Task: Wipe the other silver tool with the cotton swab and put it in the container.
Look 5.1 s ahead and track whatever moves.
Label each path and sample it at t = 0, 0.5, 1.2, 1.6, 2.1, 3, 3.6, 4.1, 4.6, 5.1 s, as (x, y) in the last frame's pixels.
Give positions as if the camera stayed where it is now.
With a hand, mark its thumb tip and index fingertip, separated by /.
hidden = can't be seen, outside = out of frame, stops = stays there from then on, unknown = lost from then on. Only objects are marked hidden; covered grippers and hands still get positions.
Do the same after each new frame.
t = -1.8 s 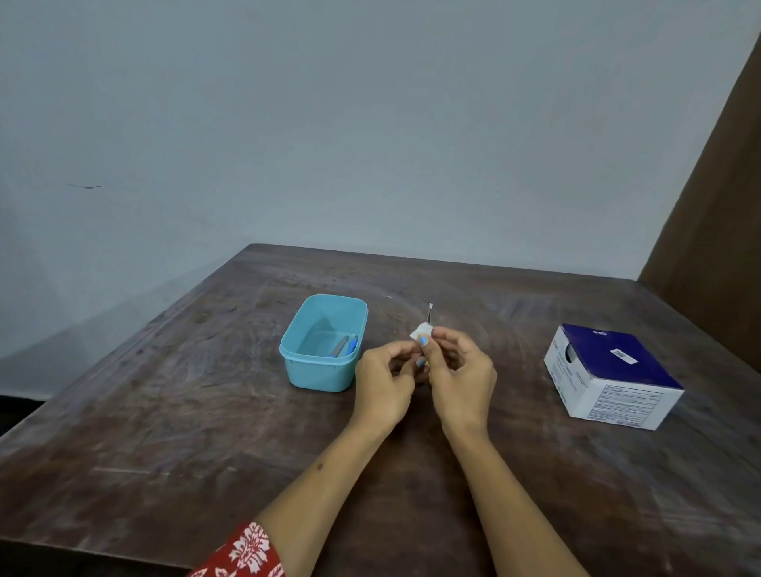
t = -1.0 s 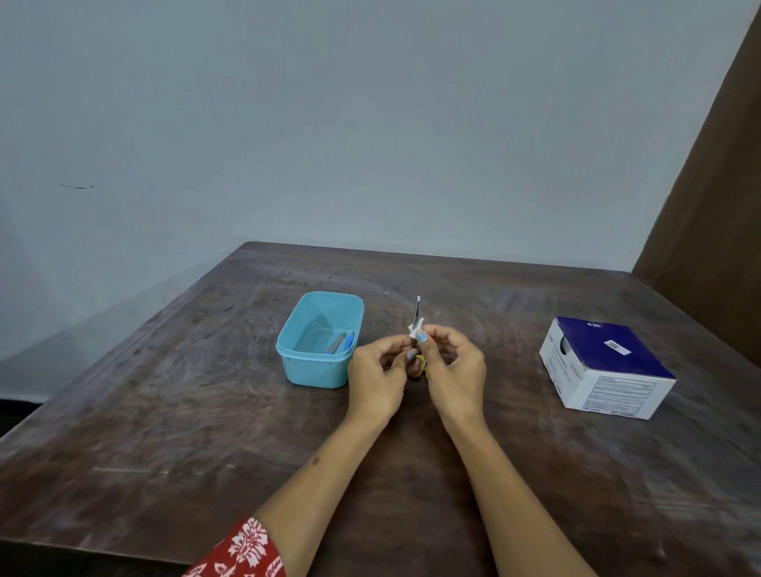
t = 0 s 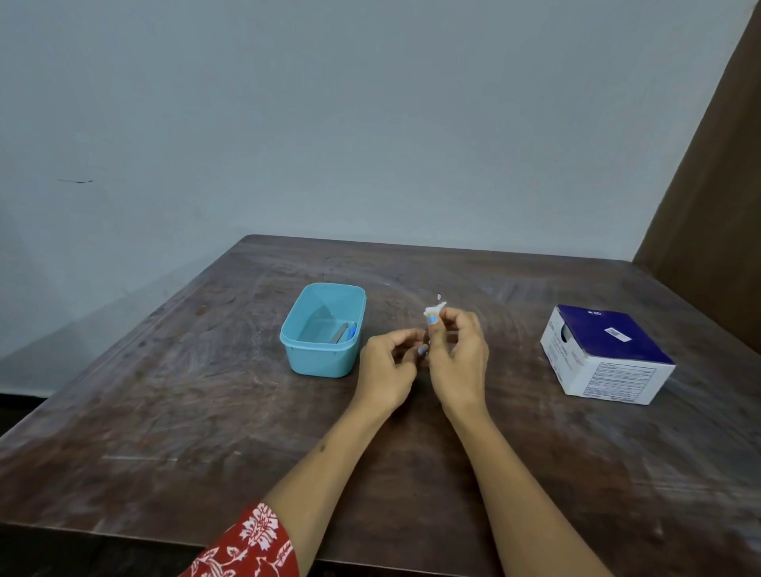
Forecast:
white cotton swab pad: (434, 312) (435, 314) (422, 320) (425, 319) (434, 312) (424, 319) (442, 308) (438, 312) (427, 319) (422, 322)
right hand: (432, 318)/(430, 313) (434, 321)/(433, 316) (419, 324)/(421, 322) (417, 322)/(421, 321) (428, 319)/(434, 316) (419, 324)/(419, 325) (437, 312)/(433, 317) (432, 315)/(430, 317) (422, 323)/(421, 329) (416, 326)/(418, 330)

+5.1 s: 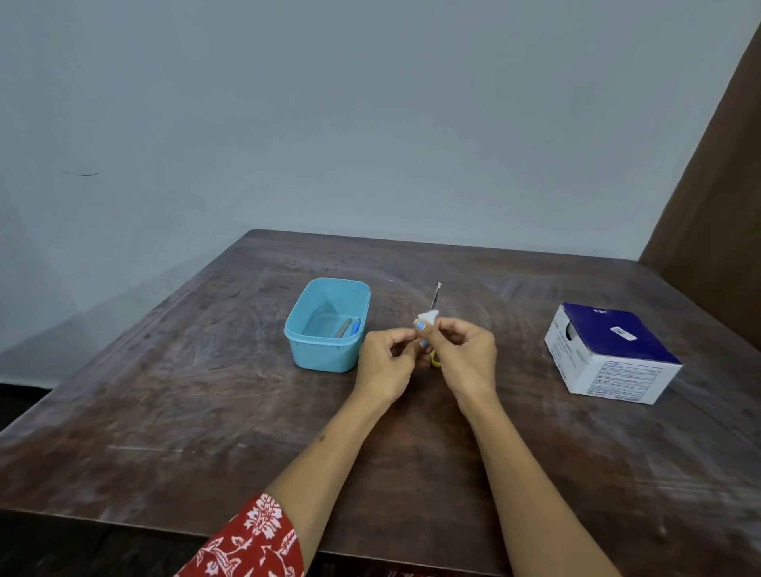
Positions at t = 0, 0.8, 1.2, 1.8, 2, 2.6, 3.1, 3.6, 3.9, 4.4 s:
white cotton swab pad: (427, 318) (432, 304) (429, 302) (420, 309) (421, 312) (425, 321) stops
left hand: (418, 341)/(430, 330) (416, 336)/(428, 328) (417, 336)/(429, 328) (413, 336)/(428, 331) (412, 336)/(428, 329) (419, 316)/(414, 301) (410, 316)/(411, 311) (412, 317)/(412, 311) (411, 318)/(413, 311) (417, 318)/(411, 299)
right hand: (421, 322)/(423, 326) (423, 305)/(427, 313) (422, 303)/(425, 311) (416, 309)/(416, 314) (414, 315)/(413, 317) (424, 326)/(422, 316) (420, 335)/(419, 327) (417, 337)/(419, 341) (417, 340)/(418, 342) (420, 332)/(416, 329)

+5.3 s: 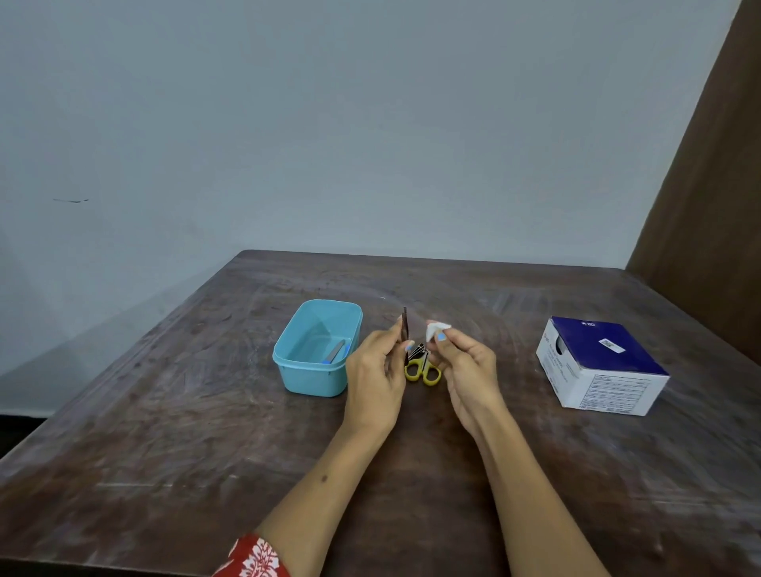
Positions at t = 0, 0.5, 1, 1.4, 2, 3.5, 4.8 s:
silver tweezers: (405, 330) (414, 334) (422, 338) (427, 344) (419, 339) (419, 325) (426, 332)
white cotton swab pad: (436, 331) (419, 336) (423, 335) (436, 322) (422, 332) (434, 325) (425, 330)
left hand: (407, 340)/(407, 322) (408, 351)/(412, 322) (410, 361)/(419, 336) (418, 362)/(422, 347) (408, 361)/(418, 343) (420, 354)/(418, 338) (417, 362)/(424, 346)
right hand: (435, 339)/(428, 328) (422, 346)/(411, 333) (417, 342)/(418, 330) (431, 330)/(440, 319) (422, 336)/(423, 333) (433, 329)/(438, 324) (425, 331)/(426, 334)

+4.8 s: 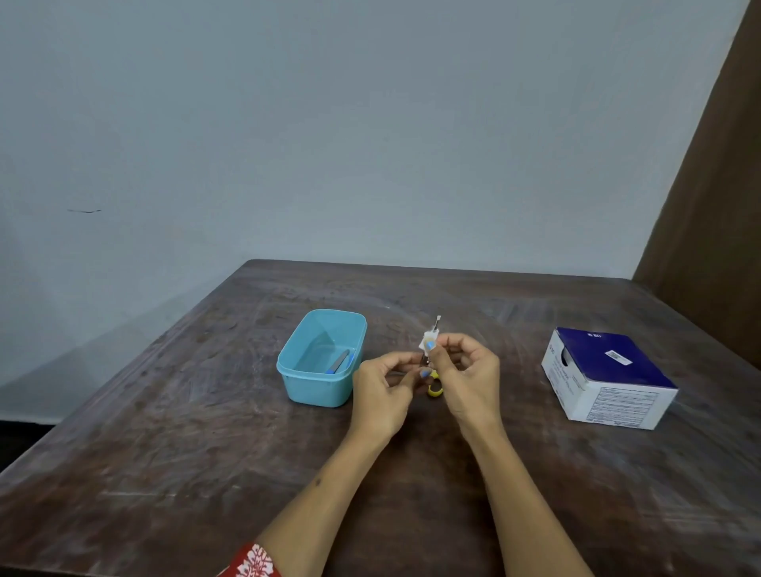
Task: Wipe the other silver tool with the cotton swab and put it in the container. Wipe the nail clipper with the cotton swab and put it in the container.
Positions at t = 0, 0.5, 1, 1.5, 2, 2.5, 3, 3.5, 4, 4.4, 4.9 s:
silver tweezers: (430, 343) (442, 348) (320, 314) (329, 334) (322, 347) (314, 361) stops
white cotton swab pad: (429, 340) (485, 331) (463, 343) (454, 347) (453, 346) (465, 345) (462, 346) (440, 346) (428, 356) (424, 350) (428, 344)
left hand: (421, 373)/(428, 357) (429, 377)/(430, 362) (314, 338)/(312, 331) (319, 347)/(314, 337) (335, 356)/(322, 348) (407, 353)/(407, 352) (419, 356)/(419, 351) (430, 375)/(433, 351) (421, 370)/(420, 345) (417, 372)/(424, 353) (421, 374)/(424, 352)
right hand: (429, 342)/(430, 344) (487, 331)/(487, 329) (468, 344)/(469, 345) (460, 347)/(461, 347) (460, 347)/(459, 348) (467, 346)/(468, 347) (467, 345)/(465, 341) (441, 348)/(443, 342) (440, 354)/(427, 345) (424, 352)/(429, 346) (429, 350)/(435, 346)

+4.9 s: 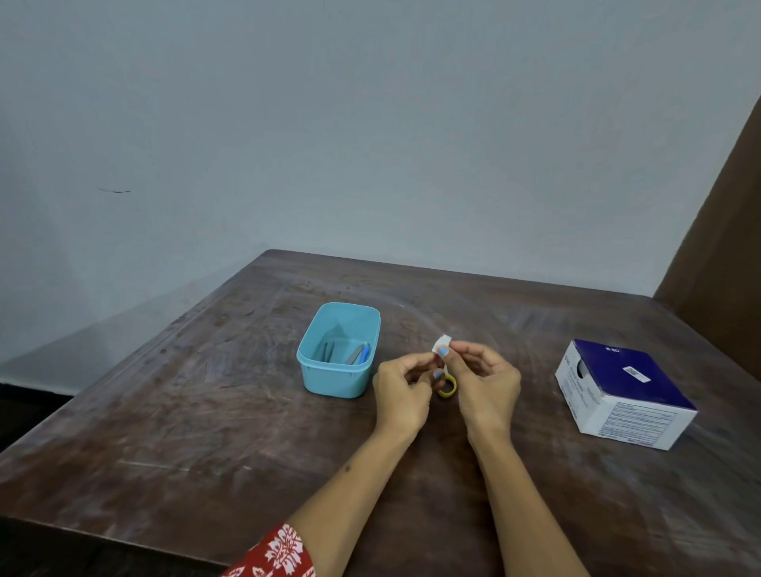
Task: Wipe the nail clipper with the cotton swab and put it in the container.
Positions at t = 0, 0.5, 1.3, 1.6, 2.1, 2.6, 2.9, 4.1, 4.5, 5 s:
white cotton swab pad: (442, 344) (441, 344) (445, 346) (443, 346) (438, 351) (437, 359) (440, 360) (439, 355) (436, 363) (441, 353)
left hand: (433, 374)/(437, 352) (430, 372)/(435, 351) (431, 374)/(439, 354) (433, 374)/(437, 353) (430, 376)/(436, 350) (426, 374)/(432, 348) (431, 374)/(434, 344) (429, 380)/(438, 351) (420, 367)/(438, 347) (426, 356)/(440, 347)
right hand: (443, 350)/(450, 347) (444, 349)/(446, 344) (445, 351)/(451, 345) (446, 354)/(450, 346) (439, 357)/(439, 350) (436, 359)/(437, 356) (440, 364)/(441, 363) (442, 361)/(441, 351) (437, 367)/(438, 362) (443, 361)/(441, 351)

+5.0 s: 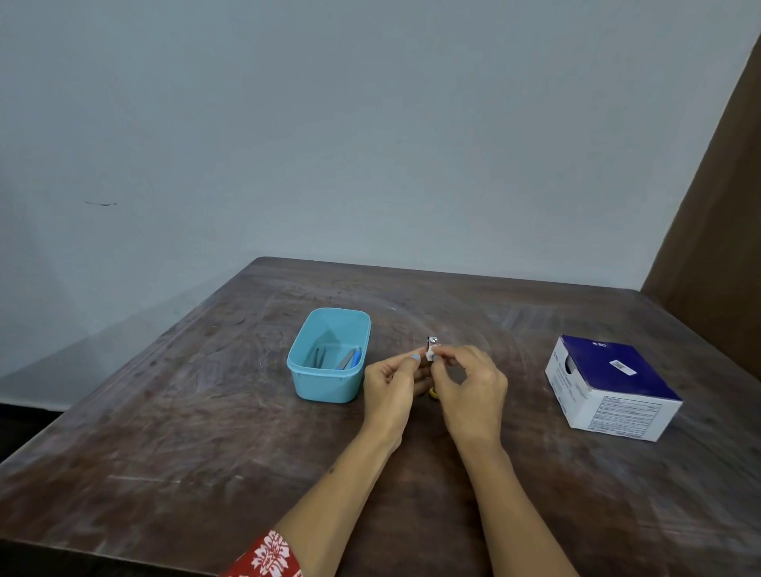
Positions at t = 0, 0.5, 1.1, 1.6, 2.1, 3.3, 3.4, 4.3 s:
white cotton swab pad: (430, 355) hidden hidden (425, 365) (431, 351) (438, 342) (440, 341) (428, 351)
left hand: (416, 358)/(430, 349) (416, 355)/(431, 348) (421, 355)/(428, 351) (424, 359)/(424, 346) (426, 366)/(433, 354) (430, 377)/(437, 357) (432, 376)/(439, 357) (424, 375)/(430, 359)
right hand: (433, 363)/(430, 353) (428, 372)/(428, 371) (426, 373)/(427, 369) (425, 369)/(424, 366) (433, 360)/(432, 350) (440, 346)/(440, 341) (445, 346)/(445, 340) (433, 355)/(432, 341)

